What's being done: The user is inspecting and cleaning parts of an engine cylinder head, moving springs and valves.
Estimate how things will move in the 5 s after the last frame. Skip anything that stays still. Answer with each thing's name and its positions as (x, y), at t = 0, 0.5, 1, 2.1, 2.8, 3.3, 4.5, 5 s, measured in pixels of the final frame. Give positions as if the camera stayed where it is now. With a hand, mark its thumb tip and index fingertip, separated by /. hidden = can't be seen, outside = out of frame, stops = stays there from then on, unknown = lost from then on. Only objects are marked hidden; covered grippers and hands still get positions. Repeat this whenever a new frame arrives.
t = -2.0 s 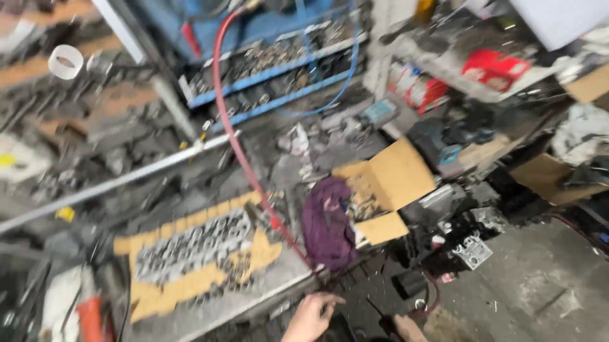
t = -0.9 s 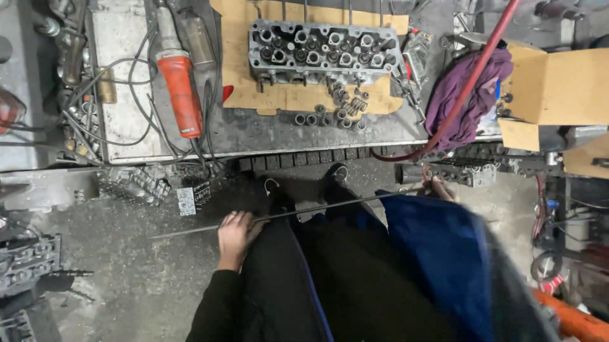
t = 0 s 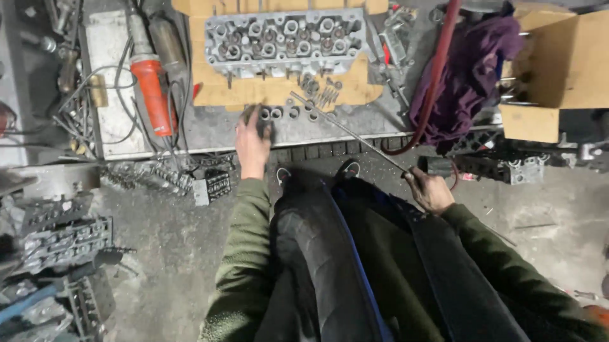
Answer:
long thin metal rod: (402, 168) (408, 182) (400, 176) (406, 178) (400, 174) (405, 178) (408, 187) (418, 194)
steel valve spring: (264, 113) (254, 117) (263, 119) (324, 129) (315, 131) (333, 130) (349, 145) (364, 150)
steel valve spring: (277, 113) (277, 113) (277, 113) (283, 115) (265, 114) (316, 120) (336, 135) (351, 141)
steel valve spring: (294, 112) (294, 112) (294, 112) (294, 112) (294, 112) (288, 126) (322, 125) (338, 130)
steel valve spring: (309, 105) (309, 105) (309, 105) (309, 105) (309, 105) (309, 105) (293, 113) (302, 115)
steel valve spring: (313, 116) (313, 116) (313, 116) (313, 116) (313, 116) (313, 116) (287, 117) (291, 114)
left hand: (267, 122)/(257, 100) (247, 116)/(245, 110) (265, 118)/(262, 111) (281, 128)/(278, 103) (270, 111)/(266, 97) (290, 131)/(288, 110) (308, 117)/(284, 90) (302, 127)/(305, 119)
right hand: (407, 175)/(410, 175) (394, 181)/(397, 178) (390, 177)/(394, 175) (396, 178)/(399, 176) (391, 174)/(394, 171) (395, 177)/(399, 176) (404, 189)/(407, 187) (419, 198)/(419, 195)

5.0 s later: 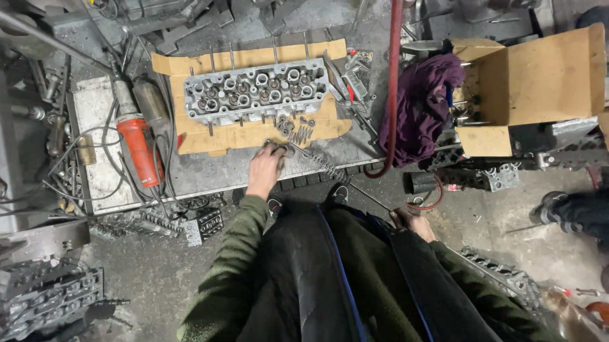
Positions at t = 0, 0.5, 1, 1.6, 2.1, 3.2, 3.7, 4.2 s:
long thin metal rod: (392, 211) (385, 208) (380, 207) (368, 194) (355, 186) (374, 187) (357, 185) (350, 177)
steel valve spring: (338, 175) (334, 178) (329, 177) (320, 167) (336, 174) (368, 184) (357, 185) (374, 187)
steel valve spring: (325, 167) (322, 170) (317, 169) (308, 161) (323, 166) (354, 177) (342, 179) (361, 182)
steel valve spring: (313, 159) (311, 163) (305, 162) (296, 154) (311, 159) (340, 172) (327, 174) (347, 176)
steel valve spring: (279, 148) (271, 144) (289, 152) (284, 148) (298, 152) (327, 165) (312, 168) (334, 172)
steel valve spring: (269, 148) (259, 151) (259, 146) (271, 142) (286, 146) (312, 159) (297, 162) (321, 166)
steel valve spring: (307, 150) (307, 150) (307, 150) (307, 150) (307, 150) (260, 135) (266, 149) (307, 159)
left hand: (279, 158)/(281, 151) (269, 149)/(267, 145) (261, 147)/(263, 136) (263, 133)/(258, 122) (270, 133)/(250, 117) (258, 131)/(256, 122) (242, 122)/(254, 125) (297, 142)/(287, 133)
right hand: (393, 215)/(394, 212) (389, 214)/(391, 212) (385, 212)/(387, 210) (370, 198)/(373, 198) (354, 185)/(360, 183) (375, 190)/(380, 182) (384, 182)/(386, 185) (385, 181)/(386, 195)

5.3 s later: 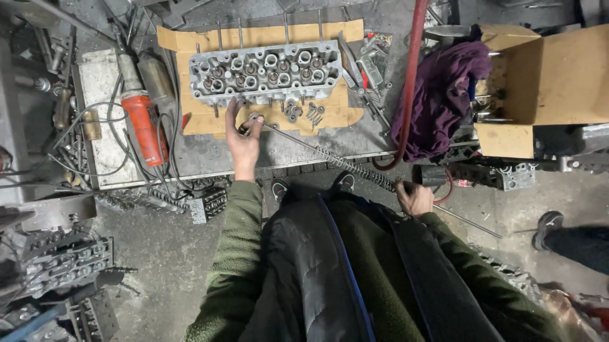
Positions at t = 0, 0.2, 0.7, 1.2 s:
long thin metal rod: (378, 180) (376, 178) (371, 162) (413, 168)
steel valve spring: (388, 184) (389, 186) (389, 177) (433, 180)
steel valve spring: (377, 179) (378, 179) (380, 169) (422, 173)
steel valve spring: (364, 173) (366, 173) (370, 162) (411, 166)
steel valve spring: (353, 168) (355, 167) (360, 155) (401, 158)
steel valve spring: (342, 162) (344, 161) (350, 146) (391, 151)
steel valve spring: (331, 158) (334, 156) (342, 138) (384, 144)
steel valve spring: (321, 153) (325, 151) (338, 129) (388, 131)
steel valve spring: (252, 123) (258, 117) (326, 125) (364, 131)
left hand: (259, 119)/(239, 102) (268, 113)/(228, 95) (317, 122)/(287, 101) (324, 117)/(312, 103)
right hand: (397, 181)/(401, 189) (400, 183)/(402, 189) (402, 171)/(400, 176) (447, 180)/(447, 185)

